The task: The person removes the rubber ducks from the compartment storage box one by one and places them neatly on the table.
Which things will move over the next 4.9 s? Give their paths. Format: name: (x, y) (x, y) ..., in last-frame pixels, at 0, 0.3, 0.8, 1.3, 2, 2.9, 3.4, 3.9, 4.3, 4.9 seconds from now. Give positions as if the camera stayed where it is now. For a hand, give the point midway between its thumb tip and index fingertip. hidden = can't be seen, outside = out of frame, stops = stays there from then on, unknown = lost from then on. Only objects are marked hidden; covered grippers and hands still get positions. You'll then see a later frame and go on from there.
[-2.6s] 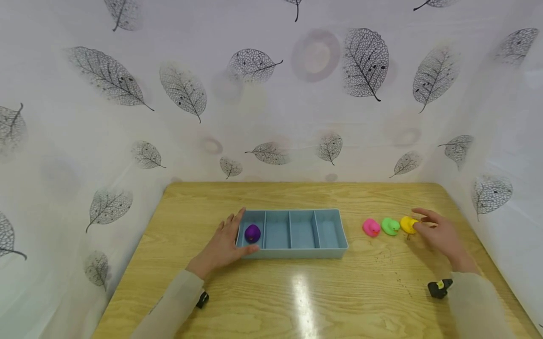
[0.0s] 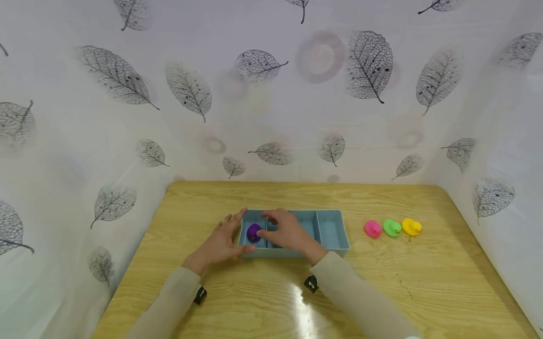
purple rubber duck: (254, 233) (254, 233) (254, 233) (254, 233) (252, 231) (252, 227) (258, 214) (278, 209) (301, 205) (327, 204)
right hand: (258, 225) (257, 227) (254, 227) (253, 231) (251, 231) (248, 229) (255, 217) (275, 210) (300, 206) (326, 205)

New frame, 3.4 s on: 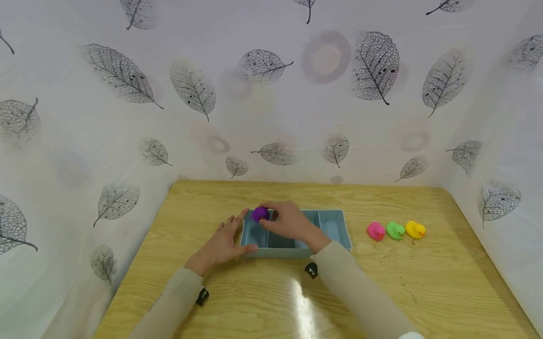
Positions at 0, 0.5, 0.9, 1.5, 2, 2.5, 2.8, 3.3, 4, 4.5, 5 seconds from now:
purple rubber duck: (260, 215) (281, 209) (304, 206) (330, 205) (355, 206) (387, 207) (406, 208) (426, 213) (438, 219) (437, 225) (433, 228)
right hand: (257, 217) (278, 211) (303, 207) (329, 206) (354, 208) (387, 208) (407, 210) (426, 215) (438, 219) (437, 225) (433, 227)

